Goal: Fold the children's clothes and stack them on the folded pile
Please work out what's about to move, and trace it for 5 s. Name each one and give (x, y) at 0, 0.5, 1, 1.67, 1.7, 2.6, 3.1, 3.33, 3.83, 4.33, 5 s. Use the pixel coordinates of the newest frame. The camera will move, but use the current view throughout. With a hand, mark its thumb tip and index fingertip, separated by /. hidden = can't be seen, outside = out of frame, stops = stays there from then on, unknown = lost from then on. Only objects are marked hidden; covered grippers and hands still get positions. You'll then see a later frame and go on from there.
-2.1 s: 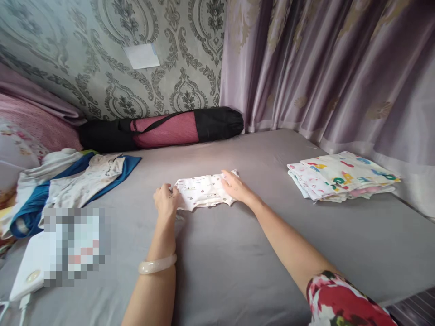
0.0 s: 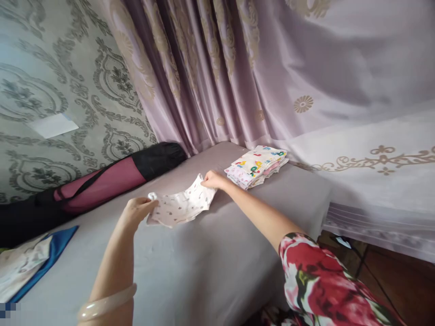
folded white dotted baby garment: (180, 206) (242, 164) (259, 153) (257, 154) (257, 154) (252, 156) (214, 176) stops
pale pink long-sleeved baby shirt: (22, 264) (22, 264) (22, 264) (22, 264) (22, 264) (22, 264) (22, 264) (22, 264) (22, 264) (22, 264) outside
right hand: (202, 185)/(206, 187) (257, 149)/(260, 151) (271, 136)/(275, 134) (274, 142)/(275, 140) (274, 142)/(275, 140) (253, 148)/(255, 144) (245, 157)/(251, 152) unknown

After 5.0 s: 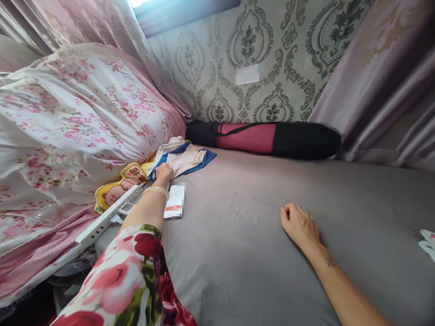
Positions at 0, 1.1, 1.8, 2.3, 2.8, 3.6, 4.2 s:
pale pink long-sleeved baby shirt: (184, 160) hidden (247, 169) (295, 181) (291, 185) (337, 244) (302, 230)
right hand: (284, 210)/(285, 214) (285, 210)/(286, 214) (287, 211)/(284, 213) (295, 196)/(295, 199) (311, 196)/(307, 199) (407, 208)/(375, 202) (351, 215)/(340, 207)

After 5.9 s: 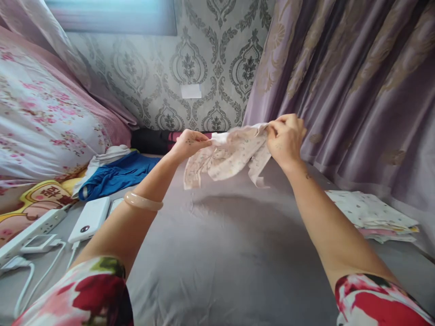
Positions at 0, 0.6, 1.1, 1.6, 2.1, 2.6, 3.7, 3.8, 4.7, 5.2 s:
pale pink long-sleeved baby shirt: (228, 154) (234, 163) (230, 169) (223, 212) (226, 221) (223, 209) (222, 208) (222, 208) (219, 201) (221, 201)
left hand: (207, 136)/(205, 137) (206, 133)/(206, 135) (194, 136)/(195, 137) (196, 156)/(194, 159) (202, 180)/(204, 182) (203, 172)/(203, 175) (212, 172)/(209, 173) (212, 172)/(209, 173) (246, 184)/(248, 182) (247, 185)/(248, 181)
right hand: (266, 128)/(264, 130) (266, 133)/(263, 135) (272, 137)/(268, 138) (255, 159)/(257, 163) (245, 181)/(244, 183) (240, 176)/(240, 178) (232, 173)/(234, 174) (232, 173)/(233, 173) (263, 185)/(263, 189) (270, 198)/(276, 199)

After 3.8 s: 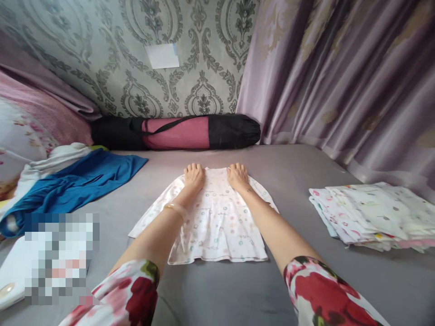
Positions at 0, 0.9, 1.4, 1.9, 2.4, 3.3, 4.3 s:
left hand: (202, 170)/(199, 170) (245, 184)/(248, 179) (248, 185)/(248, 179) (249, 185)/(248, 178) (249, 186)/(249, 179) (251, 186)/(247, 176) (207, 197)/(206, 190)
right hand: (228, 169)/(229, 169) (267, 183)/(268, 188) (279, 205)/(286, 204) (294, 194)/(295, 190) (299, 189)/(296, 186) (260, 187)/(264, 180) (239, 199)/(237, 187)

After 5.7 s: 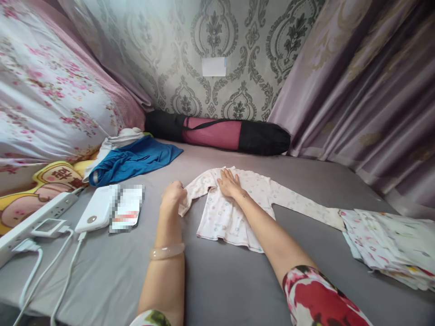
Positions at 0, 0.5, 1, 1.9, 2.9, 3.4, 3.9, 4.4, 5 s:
left hand: (184, 194)/(184, 191) (183, 196)/(181, 193) (170, 166)/(171, 166) (167, 173)/(165, 172) (163, 173)/(163, 172) (166, 172)/(162, 169) (182, 184)/(179, 187) (208, 223)/(199, 228) (198, 219)/(194, 217)
right hand: (219, 179)/(221, 171) (212, 176)/(213, 171) (210, 178)/(214, 171) (213, 174)/(213, 171) (198, 175)/(204, 170) (169, 204)/(170, 191) (273, 216)/(273, 224) (276, 240)/(284, 250) (284, 243)/(286, 247)

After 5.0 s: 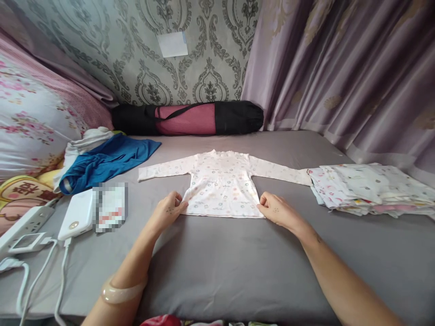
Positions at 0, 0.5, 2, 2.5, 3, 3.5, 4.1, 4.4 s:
left hand: (184, 203)/(180, 203) (218, 192)/(222, 186) (215, 195)/(217, 188) (242, 190)/(242, 182) (243, 190)/(244, 182) (241, 187)/(242, 181) (248, 170)/(248, 161) (251, 170)/(249, 159)
right hand: (262, 205)/(264, 208) (224, 199)/(223, 186) (228, 210)/(219, 199) (280, 169)/(276, 164) (296, 173)/(296, 170) (284, 168)/(283, 166) (283, 160)/(287, 159) (294, 149)/(299, 147)

